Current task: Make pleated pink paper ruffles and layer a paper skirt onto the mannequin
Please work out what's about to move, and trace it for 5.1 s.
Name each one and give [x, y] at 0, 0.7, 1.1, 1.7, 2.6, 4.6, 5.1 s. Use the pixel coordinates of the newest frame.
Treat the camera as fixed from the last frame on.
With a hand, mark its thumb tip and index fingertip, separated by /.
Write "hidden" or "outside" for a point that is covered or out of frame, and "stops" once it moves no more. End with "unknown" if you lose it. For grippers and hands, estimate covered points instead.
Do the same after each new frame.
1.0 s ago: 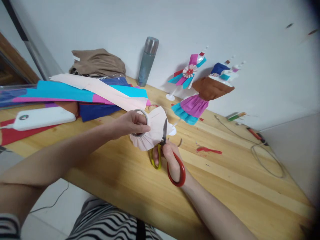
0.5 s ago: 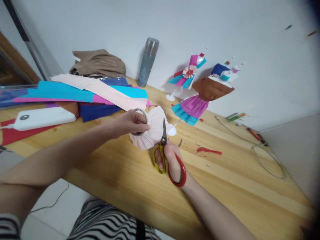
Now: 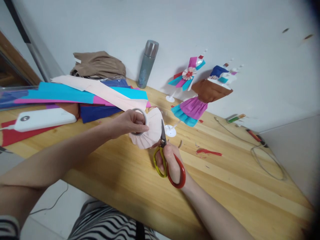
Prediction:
pleated pink paper ruffle on tape roll: [150, 130] [150, 133] [149, 133] [147, 133] [148, 134] [144, 137] [144, 138]
left hand: [151, 132]/[142, 131] [150, 136]/[139, 134] [150, 137]/[140, 135] [147, 138]/[137, 135] [146, 139]/[134, 135] [142, 144]/[133, 141] [143, 145]/[135, 143]

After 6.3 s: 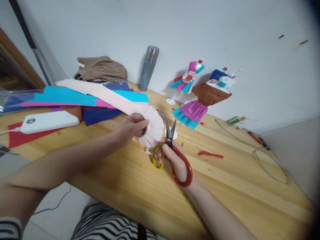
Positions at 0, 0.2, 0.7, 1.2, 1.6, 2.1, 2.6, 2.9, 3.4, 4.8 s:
scissors with red and yellow handles: [170, 145] [175, 142] [178, 142] [177, 143] [170, 144] [166, 146] stops
right hand: [164, 144]/[159, 144] [168, 141]/[163, 140] [171, 141]/[166, 137] [170, 142]/[165, 139] [172, 143]/[160, 145] [166, 148]/[155, 149] [164, 149]/[155, 148] [163, 150]/[158, 154] [161, 149]/[156, 152] [165, 145]/[156, 150]

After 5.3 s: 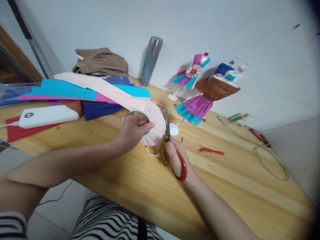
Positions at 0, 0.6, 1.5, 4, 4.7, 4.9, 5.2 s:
scissors with red and yellow handles: [169, 142] [168, 142] [170, 141] [176, 141] [170, 144] [168, 144] [172, 149]
pleated pink paper ruffle on tape roll: [152, 122] [152, 122] [152, 122] hidden [152, 126] [157, 127] [161, 128]
right hand: [168, 143]/[162, 150] [167, 142]/[159, 150] [168, 141]/[157, 143] [169, 141]/[165, 132] unknown

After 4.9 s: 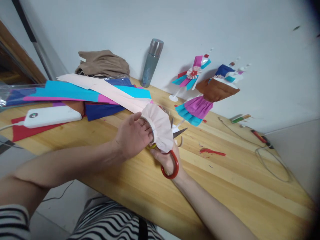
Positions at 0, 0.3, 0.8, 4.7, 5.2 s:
scissors with red and yellow handles: [169, 145] [172, 150] [171, 147] [176, 140] [175, 139]
left hand: [145, 114]/[149, 114] [157, 128]/[159, 121] [162, 131]/[162, 122] [161, 134]/[161, 125] [160, 134]/[160, 125]
right hand: [148, 146]/[151, 138] [152, 145]/[156, 137] [156, 145]/[155, 136] [170, 140]/[161, 145] [170, 140]/[165, 146]

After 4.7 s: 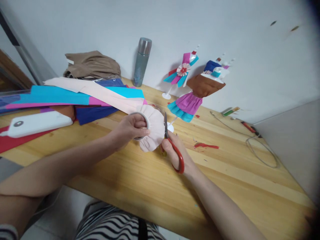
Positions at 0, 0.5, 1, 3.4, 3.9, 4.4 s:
scissors with red and yellow handles: [168, 139] [167, 138] [167, 138] [173, 138] [194, 152] [195, 160]
pleated pink paper ruffle on tape roll: [151, 126] [150, 125] [149, 126] [156, 125] [172, 139] [176, 142]
left hand: [153, 134]/[153, 125] [152, 134]/[152, 125] [152, 134]/[151, 126] [161, 135]/[156, 124] [175, 150]/[172, 137] [178, 154]/[175, 141]
right hand: [162, 139]/[155, 144] [162, 139]/[158, 145] [159, 139]/[155, 143] [174, 133]/[165, 150] [193, 152]/[180, 156] [199, 164]/[184, 167]

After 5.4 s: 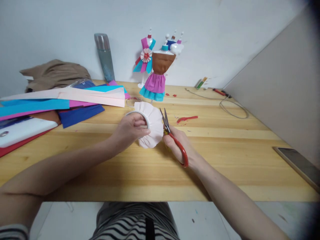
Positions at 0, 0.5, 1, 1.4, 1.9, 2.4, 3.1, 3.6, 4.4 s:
scissors with red and yellow handles: [170, 133] [168, 133] [167, 132] [169, 133] [169, 134] [167, 135] [164, 136] [162, 136] [161, 136]
pleated pink paper ruffle on tape roll: [150, 124] [150, 124] [149, 125] [149, 125] [150, 120] [146, 113] [144, 114] stops
left hand: [154, 134]/[152, 124] [154, 133]/[152, 124] [154, 134]/[150, 124] [154, 132]/[150, 123] [153, 130]/[150, 118] [149, 123]/[146, 112] [151, 120]/[146, 113] [149, 118]/[143, 111] [147, 117]/[142, 112]
right hand: [162, 134]/[161, 137] [160, 135]/[158, 137] [159, 133]/[161, 139] [163, 131]/[160, 136] [169, 133]/[165, 145] [168, 133]/[155, 135] [164, 136]/[151, 136] [160, 136]/[151, 136] [161, 135]/[151, 137]

